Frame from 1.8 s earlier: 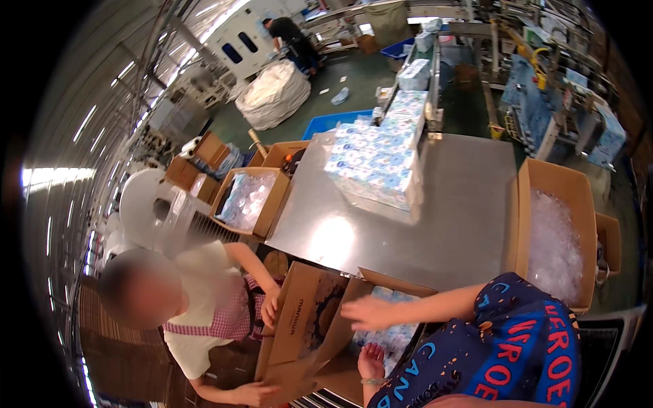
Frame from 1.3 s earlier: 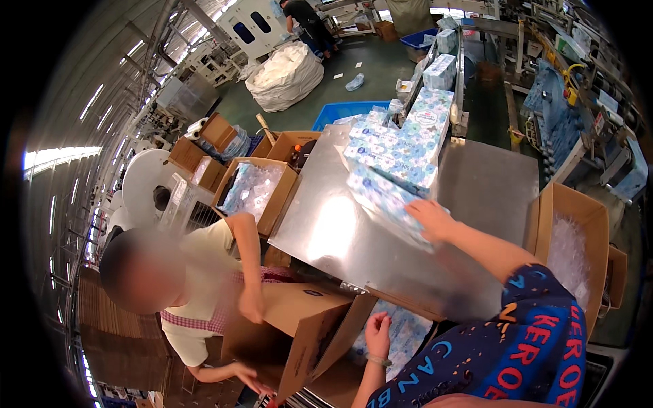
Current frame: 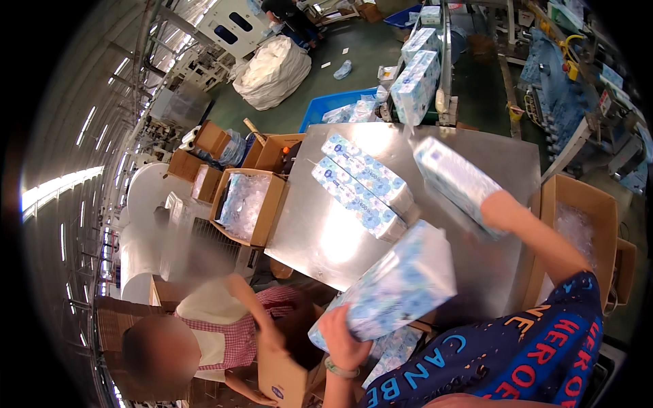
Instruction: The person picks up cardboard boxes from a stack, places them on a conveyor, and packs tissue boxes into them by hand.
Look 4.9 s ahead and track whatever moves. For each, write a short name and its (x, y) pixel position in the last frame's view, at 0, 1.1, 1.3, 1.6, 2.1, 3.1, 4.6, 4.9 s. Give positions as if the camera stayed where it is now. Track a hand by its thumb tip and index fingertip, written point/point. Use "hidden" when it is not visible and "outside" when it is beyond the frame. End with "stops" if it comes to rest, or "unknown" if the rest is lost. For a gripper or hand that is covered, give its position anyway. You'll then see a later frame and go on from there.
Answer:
brown cardboard box: (388, 352) (388, 352) (388, 352) (388, 352) (368, 366) outside outside outside
blue floral tissue pack: (390, 288) (381, 350) (380, 356) (368, 368) (368, 368) (368, 368) hidden hidden
blue floral tissue pack: (459, 186) outside (342, 367) (346, 360) (349, 356) (349, 356) hidden hidden
left hand: (369, 330)/(350, 305) (382, 365)/(368, 350) (388, 367)/(369, 355) (366, 377)/(344, 372) (354, 400)/(341, 404) outside outside outside
right hand: (489, 214)/(493, 213) (366, 391)/(338, 405) (364, 359)/(341, 366) (372, 348)/(350, 334) (390, 316)/(386, 307) (351, 405)/(335, 389) (301, 403)/(306, 390) (331, 396)/(337, 397)

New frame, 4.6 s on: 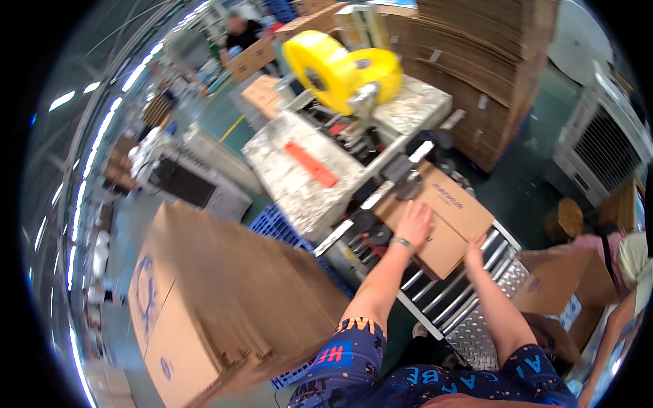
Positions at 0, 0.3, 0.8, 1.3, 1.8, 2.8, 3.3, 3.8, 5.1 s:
brown cardboard box: (434, 217) (405, 233) (405, 233) (405, 233) hidden hidden hidden hidden hidden
brown cardboard box: (163, 311) (163, 311) (159, 350) outside hidden (535, 404) (545, 400) (545, 388) (553, 379)
left hand: (422, 230)/(420, 212) (365, 305)/(368, 294) (226, 375)/(214, 360) outside unknown
right hand: (466, 234)/(474, 237) (467, 281)/(462, 287) (475, 348)/(473, 345) unknown

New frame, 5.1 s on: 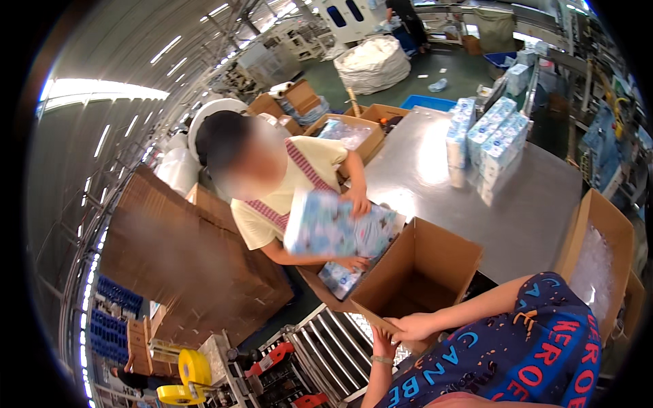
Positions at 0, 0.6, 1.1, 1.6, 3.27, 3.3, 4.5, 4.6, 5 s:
brown cardboard box: (416, 280) (421, 299) stops
blue floral tissue pack: (489, 125) (489, 125) (489, 125) (486, 132) (436, 316) (436, 316) hidden hidden hidden
blue floral tissue pack: (505, 145) (505, 145) (505, 145) (505, 145) (424, 299) (427, 300) hidden hidden hidden
blue floral tissue pack: (460, 131) (460, 131) (460, 131) (460, 131) (460, 131) (460, 131) (449, 224) (449, 223) (476, 196)
blue floral tissue pack: hidden hidden hidden hidden hidden hidden (494, 144) (494, 149) (478, 157)
left hand: (370, 330)/(385, 325) (364, 350)/(356, 353) (415, 250)/(412, 242) (460, 211)/(458, 198) (439, 337)/(427, 330) (437, 335)/(426, 329) (458, 214)/(460, 184) (457, 214)/(462, 184) (463, 208)/(441, 179)
right hand: (394, 342)/(384, 322) (452, 222)/(449, 215) (453, 167)/(448, 159) (466, 177)/(453, 163) (428, 306)/(404, 305) (431, 309)/(410, 306) (505, 166)/(496, 146) (505, 153)/(497, 131) (494, 180)/(486, 151)

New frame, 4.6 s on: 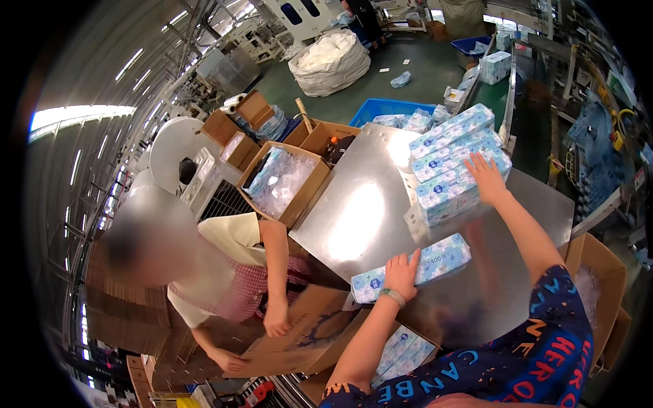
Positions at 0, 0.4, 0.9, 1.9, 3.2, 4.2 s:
blue floral tissue pack: (411, 268) (441, 249) (394, 350) (377, 339) hidden hidden
blue floral tissue pack: (464, 190) (443, 197) (464, 261) (405, 374) (405, 374) hidden
blue floral tissue pack: hidden hidden hidden (413, 163) (413, 163) (395, 178)
left hand: (412, 284)/(419, 249) (404, 318)/(373, 292) (385, 390)/(355, 373) (393, 360)/(381, 345) (401, 356)/(400, 347) (379, 359)/(376, 349)
right hand: (479, 193)/(469, 166) (463, 227)/(454, 190) (464, 265)/(473, 220) (394, 346)/(389, 342) (575, 294)/(576, 291) (386, 210)/(405, 192)

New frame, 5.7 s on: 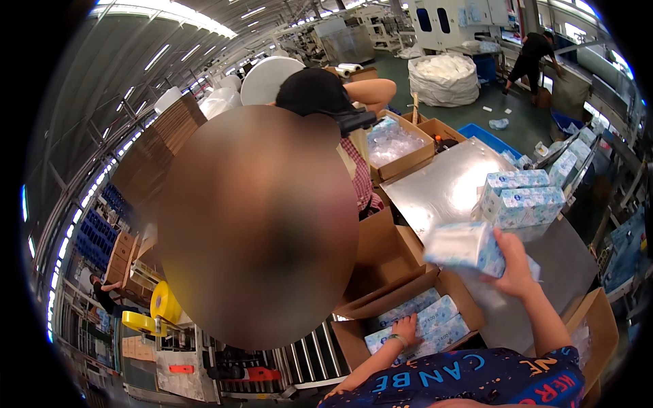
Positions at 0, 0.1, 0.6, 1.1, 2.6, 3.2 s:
brown cardboard box: (408, 326) (408, 326) (408, 326) (408, 326) (313, 357) (315, 356)
blue floral tissue pack: (474, 251) (432, 287) (381, 341) (400, 308) (303, 342) hidden
left hand: (420, 337)/(414, 312) (419, 338)/(410, 314) (399, 350)/(387, 328) (391, 336)/(376, 319) (313, 367)/(298, 347) (325, 361)/(307, 349)
right hand: (484, 280)/(493, 233) (460, 307)/(455, 268) (409, 341)/(379, 342) (418, 316)/(418, 295) (339, 364)/(333, 339) (340, 349)/(351, 323)

